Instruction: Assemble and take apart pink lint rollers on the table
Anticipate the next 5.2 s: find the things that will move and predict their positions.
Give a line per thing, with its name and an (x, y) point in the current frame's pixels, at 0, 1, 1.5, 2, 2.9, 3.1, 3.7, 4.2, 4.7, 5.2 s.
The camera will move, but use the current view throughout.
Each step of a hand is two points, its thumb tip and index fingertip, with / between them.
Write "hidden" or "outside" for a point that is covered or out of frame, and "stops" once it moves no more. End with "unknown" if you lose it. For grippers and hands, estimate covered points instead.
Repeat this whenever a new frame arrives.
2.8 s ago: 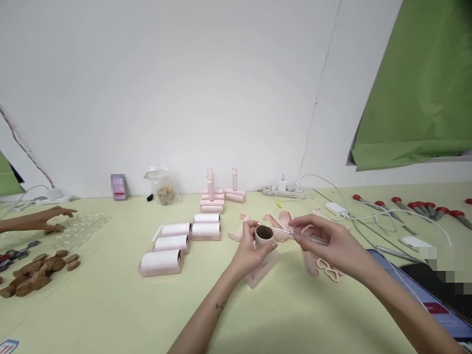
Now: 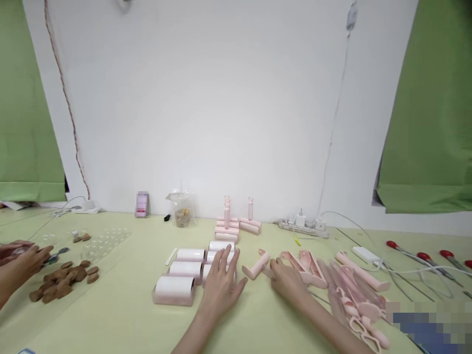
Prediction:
clear-handled screwdriver: hidden (320, 267) hidden hidden (325, 277) (349, 273) (304, 271) (293, 267) (294, 257) (284, 257)
pink roller frame: (257, 265) (274, 271) (288, 266) hidden hidden hidden hidden hidden hidden hidden
pink roller frame: (226, 231) (226, 231) (226, 231) (228, 224) (288, 290) (284, 296) (283, 311) (293, 311) (295, 310) (288, 301)
white adhesive roll: (226, 237) (226, 237) (226, 237) (227, 231) (288, 302) (287, 307) (282, 319) (289, 323) (290, 322) (285, 313)
translucent pink roller cover: (226, 239) (226, 239) (226, 239) (226, 234) (288, 307) (287, 314) (280, 323) (289, 327) (290, 328) (285, 318)
clear handle tube: (227, 218) (227, 218) (227, 218) (231, 213) (288, 269) (289, 276) hidden hidden hidden hidden
pink heart-loop handle cap: (227, 205) (227, 205) (227, 205) (233, 202) (290, 249) (289, 256) (298, 273) (292, 276) (296, 275) (285, 269)
left hand: (240, 274)/(241, 253) (278, 261)/(276, 260) (288, 260)/(290, 265) (281, 269)/(284, 258) (300, 292)/(283, 247) (304, 266)/(297, 279) (310, 287)/(311, 289) (309, 287)/(304, 287) (310, 288)/(292, 289) (300, 274)/(299, 274)
right hand: (280, 278)/(272, 272) (323, 274)/(316, 267) (301, 242)/(306, 244) (232, 217)/(236, 218) (319, 249)/(313, 247) (358, 261)/(370, 262) (303, 273)/(295, 259) (280, 264)/(294, 280) (287, 271)/(296, 273) (280, 268)/(285, 276)

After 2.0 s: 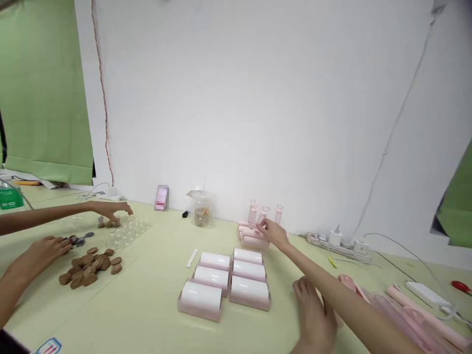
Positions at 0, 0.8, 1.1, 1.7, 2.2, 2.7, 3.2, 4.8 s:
clear-handled screwdriver: hidden (412, 335) (469, 344) (374, 317) (363, 311) (366, 299) (355, 298) hidden
pink roller frame: (256, 234) (351, 337) (348, 345) outside outside outside (351, 352) (317, 348)
white adhesive roll: (254, 241) (349, 352) outside outside outside outside outside (301, 337)
translucent pink roller cover: (254, 245) outside outside outside outside outside outside (295, 328)
clear handle tube: (262, 222) (356, 312) (361, 323) hidden hidden hidden hidden outside
pink heart-loop handle cap: (264, 210) (358, 286) (360, 297) (382, 325) (378, 331) (389, 334) (366, 318) outside
left hand: (327, 300)/(329, 287) (365, 342)/(331, 275) (370, 309)/(355, 320) (381, 340)/(380, 340) (376, 338)/(369, 336) (381, 340)/(355, 336) (359, 315)/(357, 315) outside
right hand: (260, 226)/(263, 228) (402, 293)/(385, 287) outside (376, 320)/(358, 297) (347, 304)/(363, 328) (360, 318)/(369, 320) (355, 314)/(355, 323) outside

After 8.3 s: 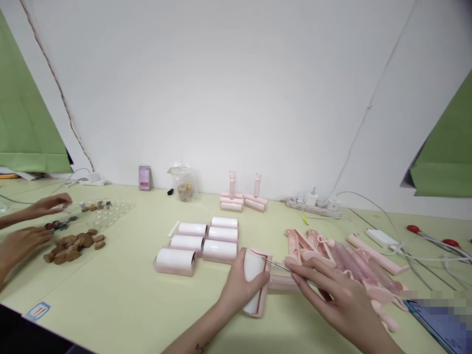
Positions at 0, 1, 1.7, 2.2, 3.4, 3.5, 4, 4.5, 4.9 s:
clear-handled screwdriver: (294, 272) (282, 272) (279, 253) (304, 247) (261, 210) (258, 219) (291, 239) (297, 263) (297, 263)
pink roller frame: (264, 283) (270, 296) (268, 271) (269, 289) stops
white adhesive roll: (253, 278) (260, 281) (260, 257) (256, 252) (248, 240) (245, 239) (259, 243) (253, 247) (254, 246)
translucent pink roller cover: (282, 282) (282, 282) (302, 293) (321, 304) (265, 231) (265, 240) (276, 255) stops
round pink roll end cap: (258, 252) (266, 264) (263, 246) (259, 242) (255, 236) (251, 236) (264, 237) (259, 241) (260, 240)
left hand: (265, 272)/(260, 261) (277, 282)/(261, 276) (273, 256)/(259, 255) (269, 250)/(257, 241) (258, 249)/(253, 235) (251, 249)/(249, 233) (266, 243)/(260, 235) (263, 247)/(258, 238) (263, 246)/(258, 238)
right hand: (300, 279)/(286, 266) (295, 294)/(278, 265) (286, 268)/(274, 246) (305, 249)/(297, 246) (260, 214)/(260, 212) (253, 220)/(254, 218) (292, 240)/(284, 236) (297, 264)/(287, 257) (298, 266)/(287, 257)

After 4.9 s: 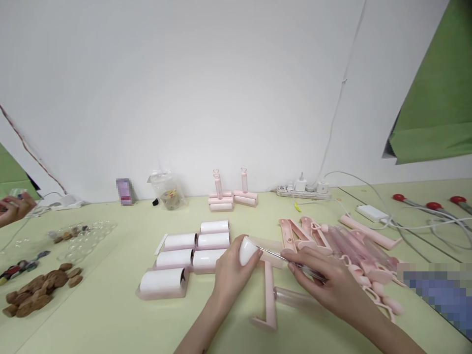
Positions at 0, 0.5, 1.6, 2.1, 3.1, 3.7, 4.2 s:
clear-handled screwdriver: (294, 264) (294, 263) (295, 264) (301, 251) hidden (349, 170) (340, 185)
white adhesive roll: (247, 251) (250, 253) (249, 253) (253, 252) (256, 220) (266, 237) (265, 227)
translucent pink roller cover: (271, 252) (271, 252) (271, 252) (271, 252) (271, 252) (271, 252) (266, 238)
round pink roll end cap: (253, 243) (255, 245) (256, 245) (265, 243) hidden hidden hidden
left hand: (256, 250)/(251, 240) (258, 252)/(252, 242) (259, 254)/(253, 242) (261, 253)/(250, 236) (268, 227)/(260, 213) (273, 251)/(276, 225) (277, 237)/(273, 213)
right hand: (295, 267)/(282, 258) (297, 265)/(284, 259) (296, 265)/(283, 261) (298, 251)/(291, 244) (260, 215)/(265, 224) (361, 158)/(347, 167) (350, 167)/(330, 175)

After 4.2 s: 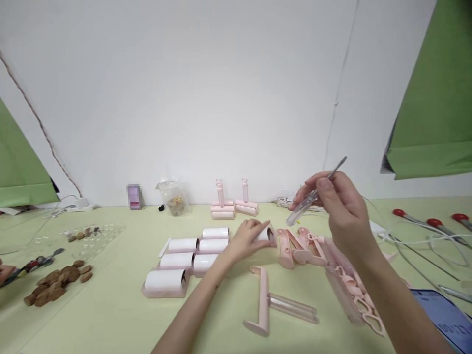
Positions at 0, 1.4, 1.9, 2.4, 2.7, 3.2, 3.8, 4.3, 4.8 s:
clear-handled screwdriver: (314, 195) (277, 286) (305, 285) (316, 267) (298, 236) (243, 194) (275, 235) (291, 248) (312, 264)
pink roller frame: (263, 300) (262, 289) (266, 294) (269, 264) (270, 247) stops
white adhesive roll: (262, 234) (215, 233) stops
translucent pink roller cover: (261, 244) (216, 238) stops
clear handle tube: (293, 307) (279, 296) (311, 290) (317, 278) hidden hidden hidden hidden hidden
pink lint roller with clear handle: (246, 205) (246, 205) (246, 205) (246, 205) (246, 205) (243, 204) (258, 266) (257, 290) (236, 273)
translucent pink roller cover: (246, 210) (246, 210) (246, 210) (246, 210) (246, 210) (244, 210) (261, 279) (246, 292) (226, 279)
pink heart-loop handle cap: (245, 182) (245, 182) (245, 182) (245, 182) (245, 182) (243, 184) (271, 214) (333, 285) (293, 251)
left hand: (271, 242)/(269, 221) (269, 261)/(274, 268) (274, 298)/(272, 290) unknown
right hand: (320, 180)/(307, 186) (276, 302)/(274, 290) (313, 303)/(305, 288) (322, 284)/(316, 272) (293, 241)/(300, 249) (239, 195)/(242, 193) (260, 230)/(267, 238) (283, 284)/(277, 268) (308, 248)/(307, 270)

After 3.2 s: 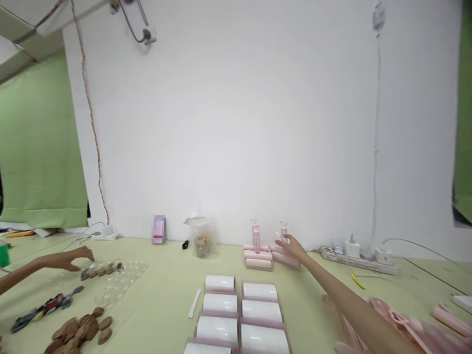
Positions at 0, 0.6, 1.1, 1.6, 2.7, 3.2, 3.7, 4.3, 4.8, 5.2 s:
clear-handled screwdriver: (282, 239) (360, 311) (397, 341) outside outside outside hidden outside outside outside
pink lint roller with clear handle: (285, 252) outside outside outside outside outside outside outside outside (402, 312)
translucent pink roller cover: (285, 260) outside outside outside outside outside outside outside outside outside
pink heart-loop handle cap: (284, 227) (361, 282) outside outside outside outside outside (411, 325) (404, 330) (404, 330)
right hand: (278, 240)/(280, 237) (336, 301)/(344, 314) outside (434, 349)/outside outside outside unknown

